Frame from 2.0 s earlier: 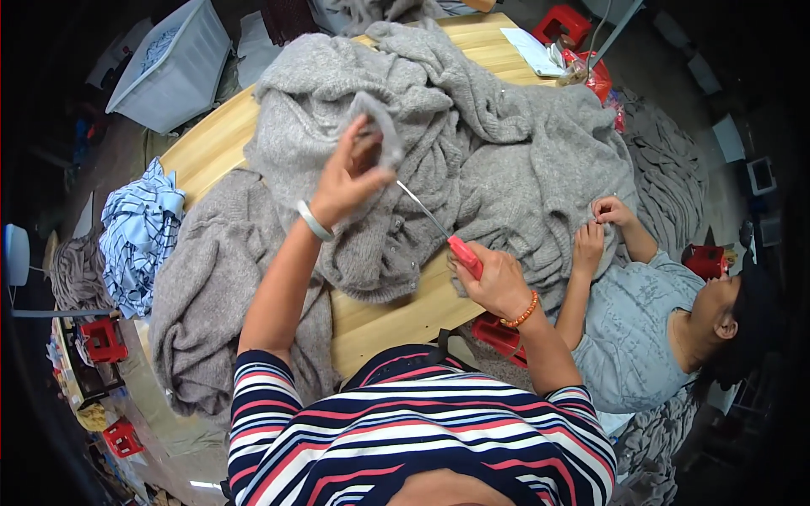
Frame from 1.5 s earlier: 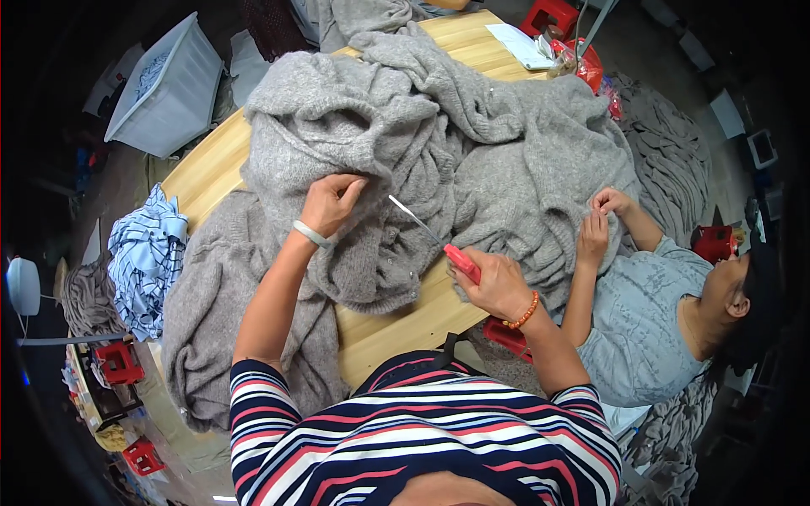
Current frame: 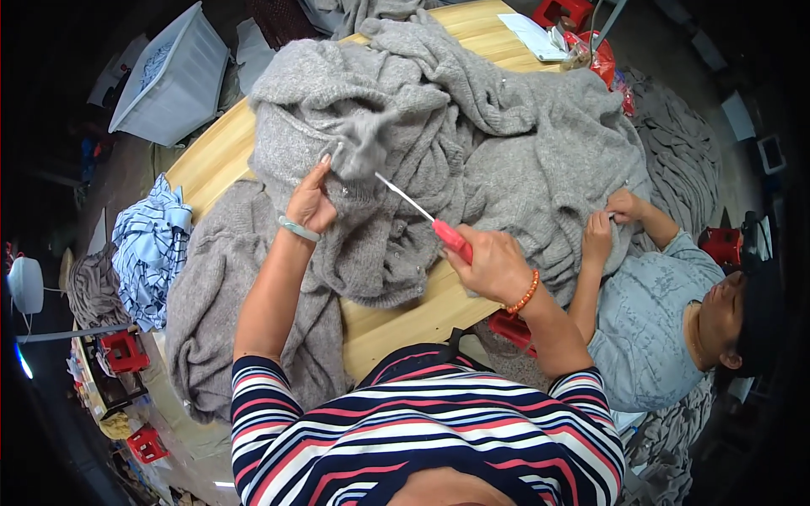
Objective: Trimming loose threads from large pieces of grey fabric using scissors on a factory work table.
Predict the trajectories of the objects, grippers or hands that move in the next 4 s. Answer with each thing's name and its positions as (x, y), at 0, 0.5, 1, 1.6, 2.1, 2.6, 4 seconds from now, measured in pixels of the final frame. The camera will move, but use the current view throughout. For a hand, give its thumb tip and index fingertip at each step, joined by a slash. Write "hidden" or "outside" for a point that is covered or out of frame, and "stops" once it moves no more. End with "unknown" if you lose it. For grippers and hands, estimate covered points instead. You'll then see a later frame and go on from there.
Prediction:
red-handled scissors: (434, 223) (424, 238) (430, 240) (412, 230) (410, 228) (387, 254) (414, 238)
grey knit cardigan: (327, 120) (330, 125) (326, 126) (334, 106) (330, 111) (328, 111) (327, 148)
left hand: (328, 160)/(342, 154) (328, 173)/(342, 165) (310, 155)/(328, 147) (305, 104)/(317, 100) (309, 190)/(293, 169) (294, 186)/(300, 187) (305, 212)/(315, 203)
right hand: (450, 252)/(460, 245) (441, 270)/(450, 261) (446, 272)/(455, 262) (436, 256)/(446, 248) (432, 252)/(440, 243) (412, 273)/(422, 264) (426, 259)/(433, 250)

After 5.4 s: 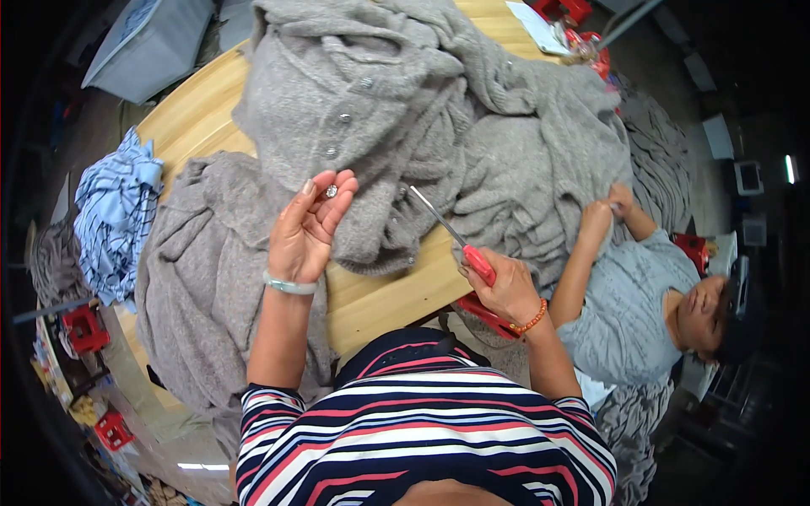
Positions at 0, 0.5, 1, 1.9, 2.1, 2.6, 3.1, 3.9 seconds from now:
red-handled scissors: (464, 247) (497, 269) (520, 276) (519, 285) (526, 284) (522, 288) (497, 295) (491, 336)
grey knit cardigan: (335, 95) (335, 95) (335, 95) (335, 95) (335, 95) (335, 95) (335, 74) (304, 27)
small shiny button: (332, 191) (452, 233) (488, 205) hidden hidden hidden (449, 239) (449, 239)
left hand: (308, 187)/(329, 175) (406, 209)/(438, 201) (452, 182)/(474, 188) (480, 199)/(479, 192) (445, 220)/(449, 216) (431, 207)/(426, 199) (323, 179)/(299, 158) (311, 7)/(319, 11)
right hand: (468, 270)/(474, 262) (498, 291)/(503, 284) (520, 295)/(525, 289) (523, 303)/(524, 300) (528, 302)/(529, 297) (524, 305)/(526, 299) (502, 313)/(506, 305) (491, 355)/(496, 349)

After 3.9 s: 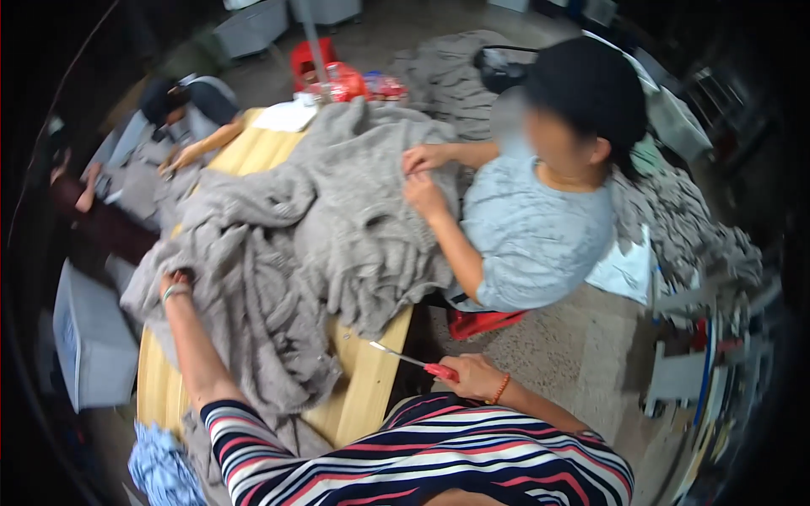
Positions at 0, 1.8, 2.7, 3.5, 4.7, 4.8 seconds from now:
red-handled scissors: (425, 367) (613, 411) (659, 347) (714, 295) (727, 279) (723, 283)
grey knit cardigan: (184, 278) (648, 278) (655, 259) (722, 214) (775, 262) (773, 269)
right hand: (439, 379)/(444, 370) (609, 414)/(601, 420) (660, 346)/(654, 349) (716, 296)/(710, 298) (728, 277)/(724, 283) (725, 282)/(720, 280)

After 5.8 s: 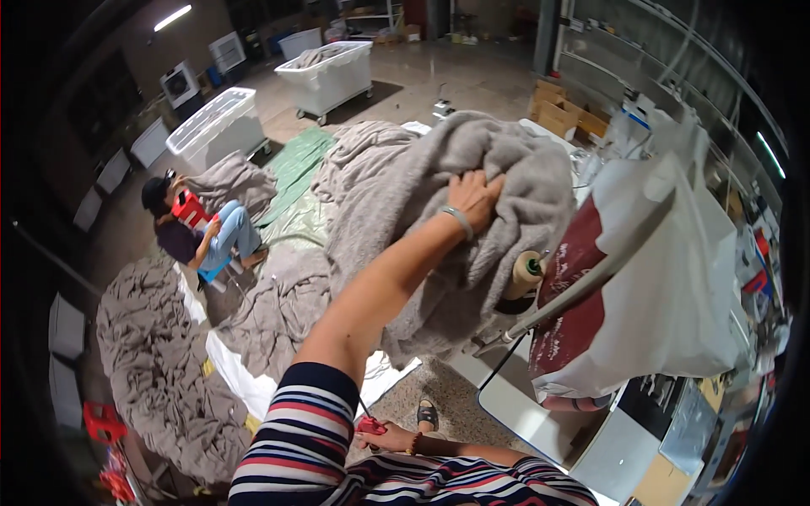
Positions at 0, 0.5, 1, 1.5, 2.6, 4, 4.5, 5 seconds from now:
red-handled scissors: (368, 421) (351, 444) outside outside hidden hidden hidden hidden
grey knit cardigan: (449, 221) (423, 239) (423, 239) (423, 239) (423, 239) (423, 239) (423, 239) hidden
left hand: (493, 200)/(503, 178) (299, 384)/(277, 357) outside outside unknown
right hand: (357, 435)/(360, 438) (342, 461)/(354, 466) outside outside unknown

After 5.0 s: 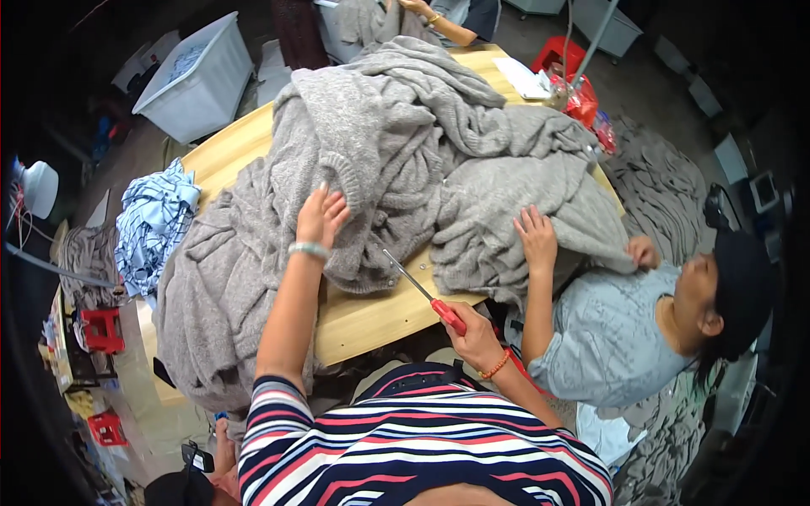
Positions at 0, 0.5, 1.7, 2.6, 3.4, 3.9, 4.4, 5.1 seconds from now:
red-handled scissors: (433, 302) (449, 275) (389, 189) (419, 232) (415, 247) (412, 238) (408, 227) (400, 223)
grey knit cardigan: (327, 145) (333, 140) (343, 131) (341, 148) (338, 181) (323, 165) (328, 155) (318, 160)
left hand: (322, 186)/(329, 187) (391, 186)/(387, 178) (345, 155)/(344, 147) (350, 177)/(351, 175) (282, 287)/(279, 276) (281, 176)/(300, 173) (340, 184)/(349, 185) (332, 190)/(343, 188)
right hand: (447, 321)/(446, 304) (464, 297)/(461, 279) (414, 216)/(418, 208) (434, 258)/(439, 252) (429, 270)/(432, 263) (425, 263)/(426, 254) (425, 256)/(430, 249) (419, 250)/(421, 242)

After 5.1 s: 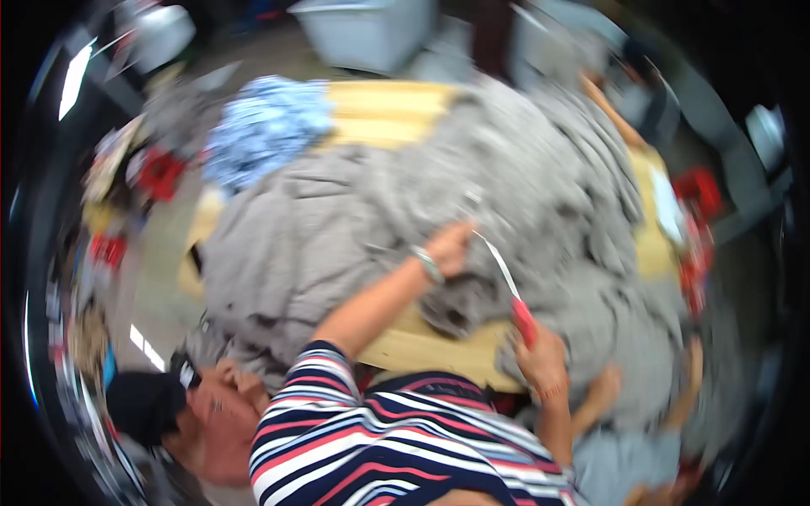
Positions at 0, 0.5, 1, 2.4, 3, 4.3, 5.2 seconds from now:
red-handled scissors: (516, 300) (528, 315) (513, 320) (509, 309) (516, 335) (571, 348) (572, 357)
grey knit cardigan: (468, 177) (467, 197) (481, 192) (499, 175) (492, 189) (547, 293) (643, 322)
left hand: (473, 223)/(483, 227) (496, 275)/(490, 239) (443, 233)/(455, 230) (439, 204)/(462, 196) (474, 249)/(487, 230) (438, 267)/(406, 185) (581, 300)/(592, 289)
right hand: (517, 334)/(522, 327) (526, 344)/(526, 334) (512, 348)/(519, 341) (516, 340)/(522, 332) (515, 363)/(521, 361) (561, 350)/(566, 344) (555, 378)/(557, 375)

